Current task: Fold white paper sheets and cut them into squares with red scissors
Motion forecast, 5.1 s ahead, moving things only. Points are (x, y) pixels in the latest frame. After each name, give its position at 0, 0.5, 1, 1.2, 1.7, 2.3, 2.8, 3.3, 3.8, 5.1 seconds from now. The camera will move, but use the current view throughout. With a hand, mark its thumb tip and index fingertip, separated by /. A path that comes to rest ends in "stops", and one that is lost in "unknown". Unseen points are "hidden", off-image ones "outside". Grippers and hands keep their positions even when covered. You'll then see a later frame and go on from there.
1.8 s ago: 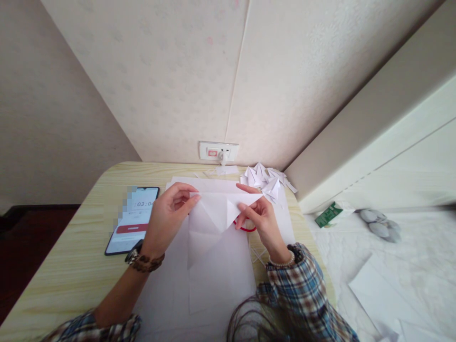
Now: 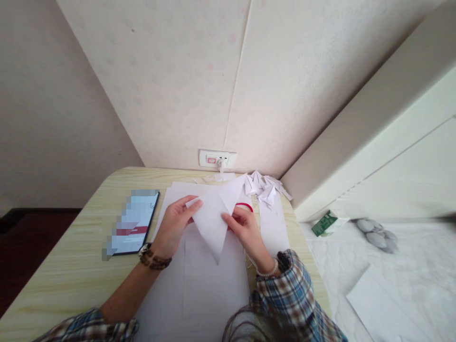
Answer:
creased white paper square: (216, 216) (218, 214) (212, 228) (212, 227) (225, 207) (218, 201) (215, 205) (212, 213) (209, 216) (215, 206)
left hand: (207, 202)/(206, 198) (204, 201)/(209, 202) (210, 207)/(207, 212) (210, 206)/(209, 206) (210, 208)/(210, 196) (222, 219)/(216, 197) (223, 223)/(214, 196) (219, 216)/(211, 192) (217, 218)/(208, 192) (193, 198)/(191, 196)
right hand: (222, 214)/(231, 226) (226, 211)/(231, 223) (217, 222)/(229, 234) (218, 220)/(230, 232) (234, 207)/(237, 219) (220, 223)/(215, 204) (213, 231)/(213, 205) (213, 227)/(216, 206) (217, 225)/(215, 205) (243, 203)/(227, 203)

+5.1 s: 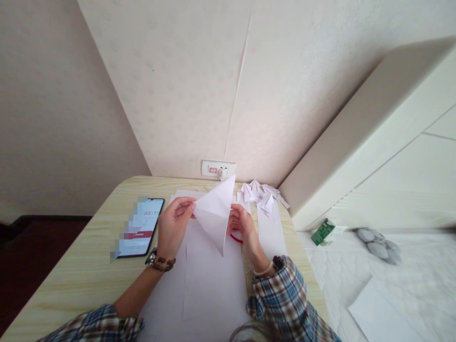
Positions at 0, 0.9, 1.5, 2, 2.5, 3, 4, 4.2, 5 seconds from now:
creased white paper square: (216, 212) (216, 218) (215, 214) (219, 212) (225, 211) (218, 228) (217, 217) (212, 226) (202, 242)
left hand: (196, 204)/(194, 202) (198, 204)/(198, 204) (209, 211)/(204, 209) (208, 211)/(205, 210) (199, 210)/(202, 210) (194, 203)/(202, 206) (204, 207)/(202, 204) (209, 213)/(208, 211) (209, 220)/(208, 218)
right hand: (241, 209)/(227, 209) (223, 217)/(229, 229) (222, 218)/(227, 209) (228, 215)/(232, 223) (233, 215)/(234, 222) (236, 221)/(228, 215) (225, 216)/(224, 223) (219, 222)/(219, 228) (208, 238)/(213, 246)

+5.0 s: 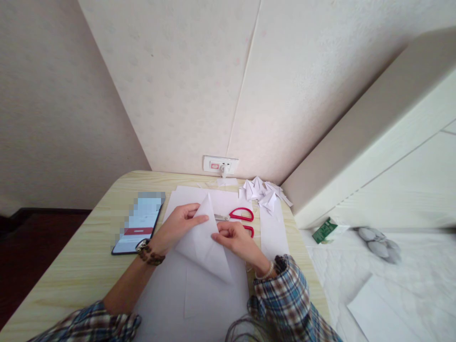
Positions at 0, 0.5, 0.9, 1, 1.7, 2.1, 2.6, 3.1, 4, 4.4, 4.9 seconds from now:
creased white paper square: (204, 240) (203, 243) (201, 245) (201, 246) (203, 240) (216, 218) (210, 217) (211, 213) (207, 214) stops
left hand: (212, 217)/(210, 216) (209, 212)/(208, 210) (208, 207)/(206, 208) (207, 205)/(205, 209) (207, 205)/(208, 204) (210, 210)/(207, 210) (204, 201)/(200, 195) (206, 206)/(204, 196) (201, 205)/(198, 189) (200, 202)/(196, 189) (204, 205)/(204, 192)
right hand: (211, 236)/(215, 244) (209, 236)/(214, 245) (208, 238)/(222, 245) (207, 239)/(221, 247) (212, 232)/(224, 243) (225, 216)/(232, 229) (218, 221)/(220, 239) (230, 213)/(226, 225) (228, 216)/(226, 212) (241, 213)/(234, 201) (237, 214)/(232, 202)

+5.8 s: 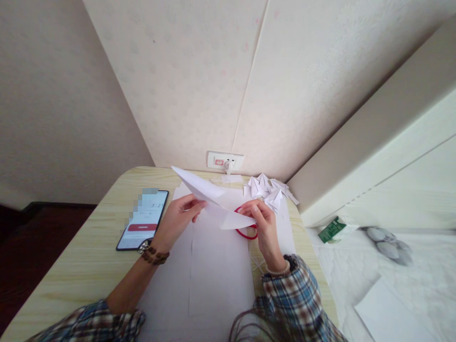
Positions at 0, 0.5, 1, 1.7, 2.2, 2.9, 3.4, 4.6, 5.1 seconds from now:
creased white paper square: (217, 202) (223, 211) (228, 215) (228, 214) (223, 212) (218, 214) (216, 213) (216, 215) (219, 223)
left hand: (206, 202)/(203, 210) (204, 199)/(197, 213) (214, 208)/(201, 222) (206, 198)/(210, 207) (206, 199)/(207, 192) (203, 198)/(207, 196) (202, 197)/(205, 196) (207, 204)/(201, 197) (208, 208)/(209, 210)
right hand: (250, 204)/(243, 209) (249, 206)/(235, 214) (251, 204)/(239, 205) (241, 209)/(244, 214) (250, 206)/(243, 206) (246, 207)/(242, 202) (243, 209)/(242, 206) (241, 208)/(239, 202) (252, 204)/(251, 193)

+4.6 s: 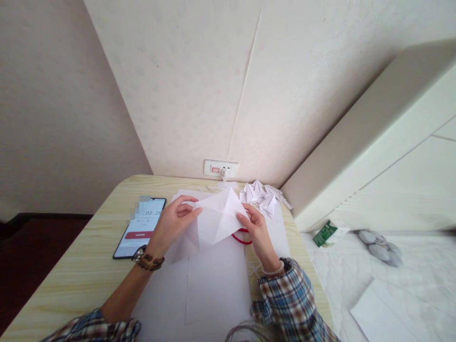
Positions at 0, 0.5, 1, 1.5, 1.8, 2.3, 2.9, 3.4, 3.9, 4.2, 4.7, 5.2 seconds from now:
creased white paper square: (212, 220) (216, 228) (213, 238) (216, 228) (216, 226) (218, 228) (221, 233) (213, 207) (221, 212) (220, 213) (219, 220) (221, 222)
left hand: (204, 210)/(198, 203) (205, 214)/(206, 215) (211, 213)/(208, 217) (207, 210)/(203, 212) (206, 208)/(200, 208) (209, 213)/(204, 211) (212, 216)/(212, 206) (202, 210)/(198, 197) (203, 208)/(208, 198) (215, 221)/(211, 201) (214, 222)/(216, 206) (217, 222)/(219, 212)
right hand: (236, 213)/(234, 207) (247, 209)/(246, 198) (248, 208)/(246, 200) (247, 212)/(234, 204) (233, 222)/(227, 213) (232, 218)/(229, 213) (230, 222)/(225, 218) (225, 234)/(221, 211) (224, 230)/(223, 228) (222, 228)/(223, 218) (231, 218)/(233, 211) (233, 215)/(231, 214)

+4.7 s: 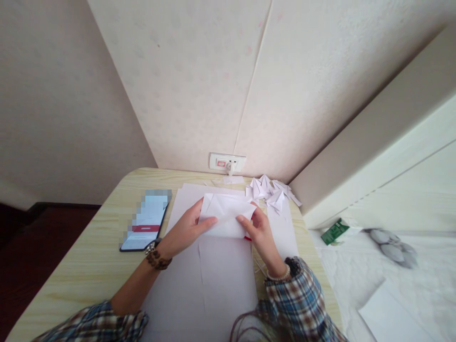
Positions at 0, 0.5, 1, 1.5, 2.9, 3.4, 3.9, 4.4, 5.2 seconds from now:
creased white paper square: (225, 216) (227, 218) (228, 220) (227, 222) (223, 250) (223, 231) (219, 233) stops
left hand: (221, 218)/(222, 201) (223, 219)/(225, 207) (223, 215)/(226, 211) (223, 215)/(227, 210) (224, 232)/(227, 234) (224, 218)/(219, 213) (223, 219)/(213, 216) (223, 217)/(213, 216) (212, 205)/(214, 208)
right hand: (237, 214)/(240, 207) (240, 212)/(238, 210) (240, 213)/(238, 212) (242, 213)/(240, 214) (227, 225)/(236, 233) (239, 214)/(243, 225) (237, 215)/(242, 228) (236, 213)/(240, 229) (240, 215)/(242, 232)

